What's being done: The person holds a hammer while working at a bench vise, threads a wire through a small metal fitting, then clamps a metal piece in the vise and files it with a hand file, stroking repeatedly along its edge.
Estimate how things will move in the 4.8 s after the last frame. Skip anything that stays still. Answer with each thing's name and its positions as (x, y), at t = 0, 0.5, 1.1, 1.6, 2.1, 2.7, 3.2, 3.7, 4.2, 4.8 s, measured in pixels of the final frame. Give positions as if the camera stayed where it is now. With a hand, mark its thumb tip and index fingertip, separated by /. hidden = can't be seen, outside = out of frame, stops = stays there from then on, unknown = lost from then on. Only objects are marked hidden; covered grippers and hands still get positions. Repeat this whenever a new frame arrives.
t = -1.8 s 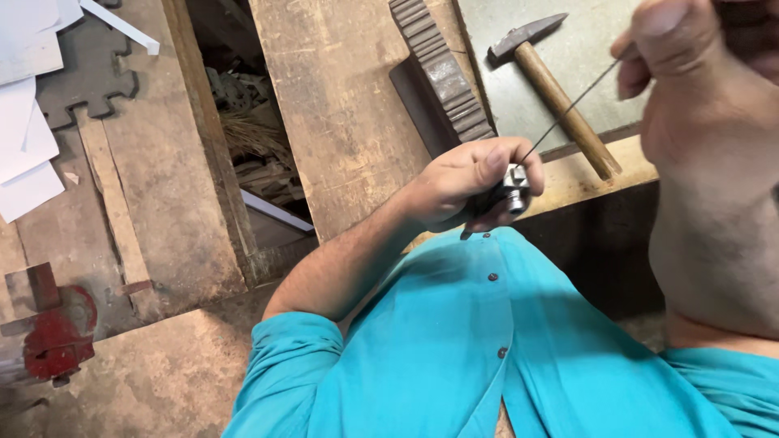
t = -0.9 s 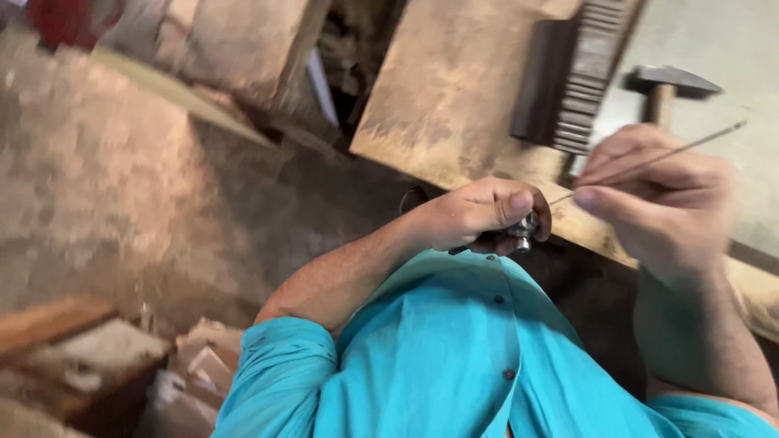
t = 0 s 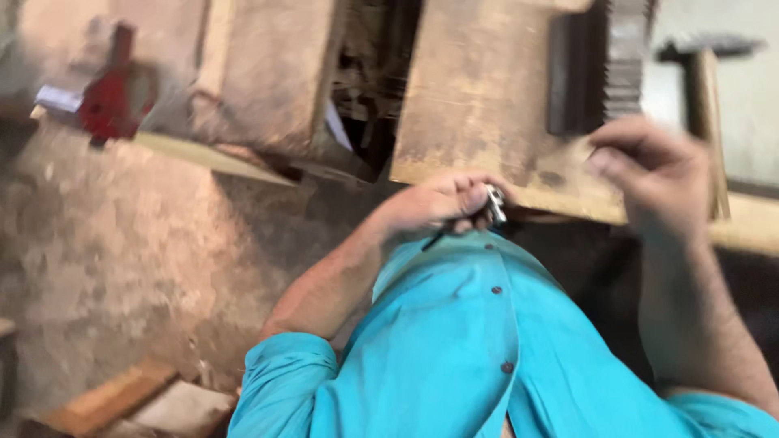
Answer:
wooden-handled hammer: (708, 112) (681, 125) (687, 127) (659, 119) (648, 115) (724, 124) (738, 123) (738, 123) hidden hidden
metal saw frame with screw clamp: (492, 204) (544, 87) (569, 80) (574, 81) (578, 82) (563, 74) (577, 125) (561, 171) (446, 211) (299, 246)
thin wire blade: (572, 158) (589, 75) (600, 71) hidden hidden (587, 63) (598, 96) (620, 117) (488, 159) (317, 198)
left hand: (485, 191)/(512, 203) (554, 102)/(540, 81) (573, 97)/(561, 69) (576, 97)/(565, 75) (573, 91)/(563, 73) (574, 85)/(563, 62) (572, 121)/(581, 123) (556, 169)/(570, 166) (436, 213)/(454, 200) (288, 247)/(312, 240)
right hand: (594, 159)/(599, 146) (652, 164)/(669, 140) (671, 196)/(716, 134) (648, 185)/(687, 128) (642, 187)/(675, 125) (688, 189)/(736, 133) (707, 147)/(732, 123) (580, 154)/(583, 146) (524, 129)/(526, 123) (302, 210)/(306, 210)

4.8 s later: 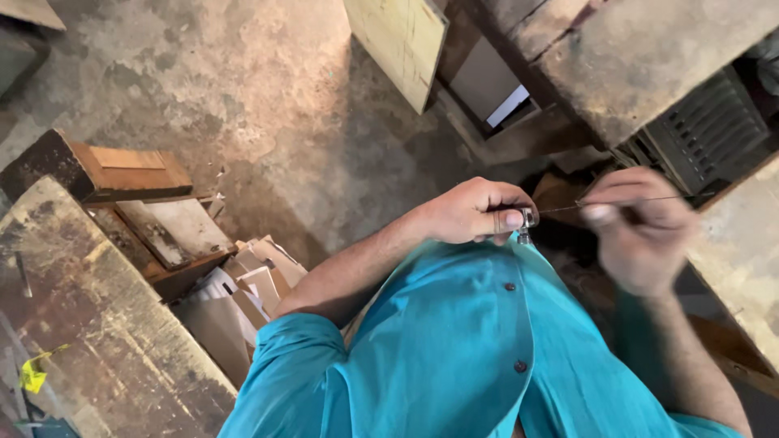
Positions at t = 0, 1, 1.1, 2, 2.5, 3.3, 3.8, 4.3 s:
metal saw frame with screw clamp: (525, 220) outside outside (519, 11) (518, 30) (517, 41) (516, 40) (513, 47)
thin wire blade: (609, 203) outside outside outside outside outside outside outside
left hand: (524, 217)/(534, 222) outside outside outside outside outside outside outside
right hand: (584, 202)/(591, 206) (462, 38)/(479, 2) (441, 17)/outside (533, 21)/(520, 18) (529, 39)/(521, 44) (528, 44)/(528, 49) (526, 47)/(525, 50) (524, 55)/(519, 62)

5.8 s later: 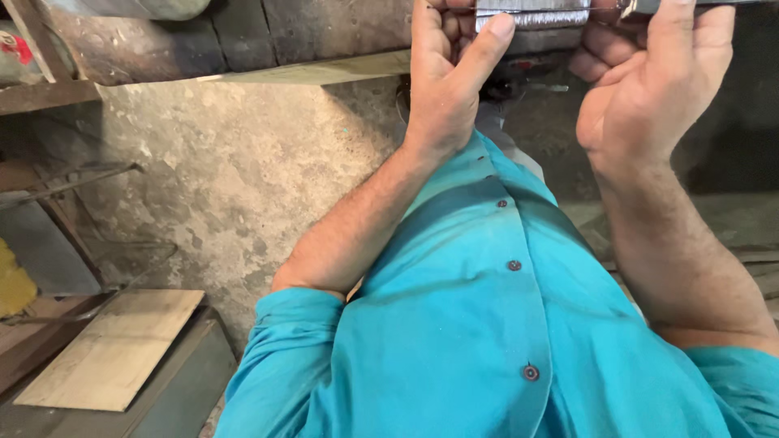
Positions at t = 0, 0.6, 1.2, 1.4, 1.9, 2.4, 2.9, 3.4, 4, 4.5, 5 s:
metal saw frame with screw clamp: (645, 5) (650, 12) (648, 11) (642, 13) (639, 13) (642, 12) (636, 17) (633, 21) (645, 19) (640, 23) (634, 26)
thin wire blade: (521, 11) (529, 29) (518, 27) (514, 28) (512, 27) (514, 28) (510, 28) (508, 28) (518, 22) (516, 23) (511, 27)
left hand: (501, 23)/(478, 7) (467, 30)/(466, 47) (469, 43)/(470, 38) (464, 44)/(463, 38) (463, 35)/(463, 46) (465, 34)/(466, 45) (462, 32)/(462, 46) stops
right hand: outside (684, 25)/(666, 19) (682, 25)/(661, 22) (677, 23)/(659, 18) (675, 23)/(657, 15) (677, 23)/(655, 16) (672, 22)/(654, 19) (667, 23)/(650, 23) (688, 21)/(655, 22) (677, 26)/(649, 27) (676, 29)/(657, 25)

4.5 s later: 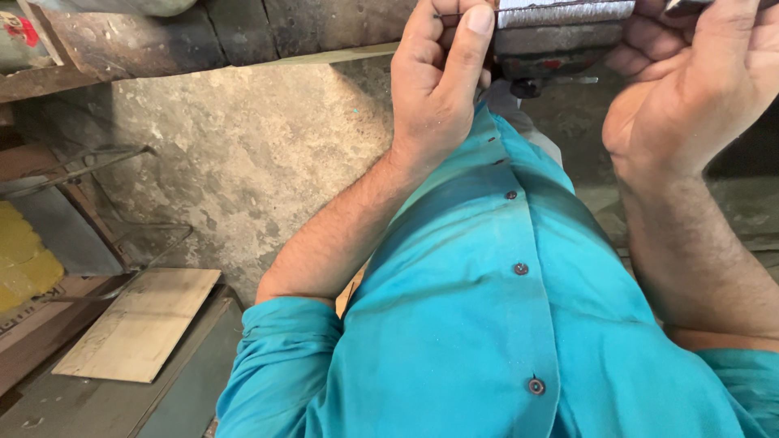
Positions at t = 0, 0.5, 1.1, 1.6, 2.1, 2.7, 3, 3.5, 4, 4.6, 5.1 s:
thin wire blade: (542, 6) (537, 11) (536, 12) (538, 11) (538, 13) (546, 10) (543, 8) (540, 6) (535, 9) (516, 7) (511, 4)
metal vise handle: (523, 89) (523, 89) (523, 89) (523, 89) (519, 93) (520, 89) (493, 86) (509, 84) (509, 84) (503, 82) (495, 82)
left hand: (476, 17)/(485, 26) (474, 22)/(481, 29) (475, 22)/(479, 32) (475, 34)/(479, 24) (519, 123)/(518, 89) (532, 92)/(547, 82) (463, 113)/(458, 85) (488, 90)/(477, 57) (484, 68)/(470, 32) (489, 90)/(474, 100) (480, 93)/(457, 103)
right hand: (733, 8)/(698, 8) (730, 11)/(707, 6) (721, 16)/(702, 11) (724, 18)/(702, 12) (726, 14)/(701, 11) (731, 6)/(701, 13) (729, 9)/(707, 7) (724, 0)/(681, 30) outside/(687, 32) outside/(681, 47) (707, 15)/(671, 44)

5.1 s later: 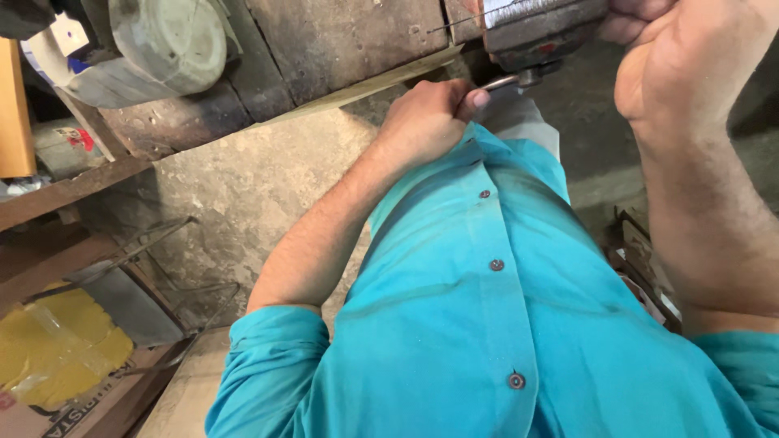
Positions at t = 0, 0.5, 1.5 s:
thin wire blade: (499, 11) outside (496, 35)
metal vise handle: (499, 84) (495, 93) (459, 116)
left hand: (487, 98)/(466, 112) (482, 100)/(465, 124) (445, 132)/(439, 138)
right hand: outside/(670, 6) outside outside

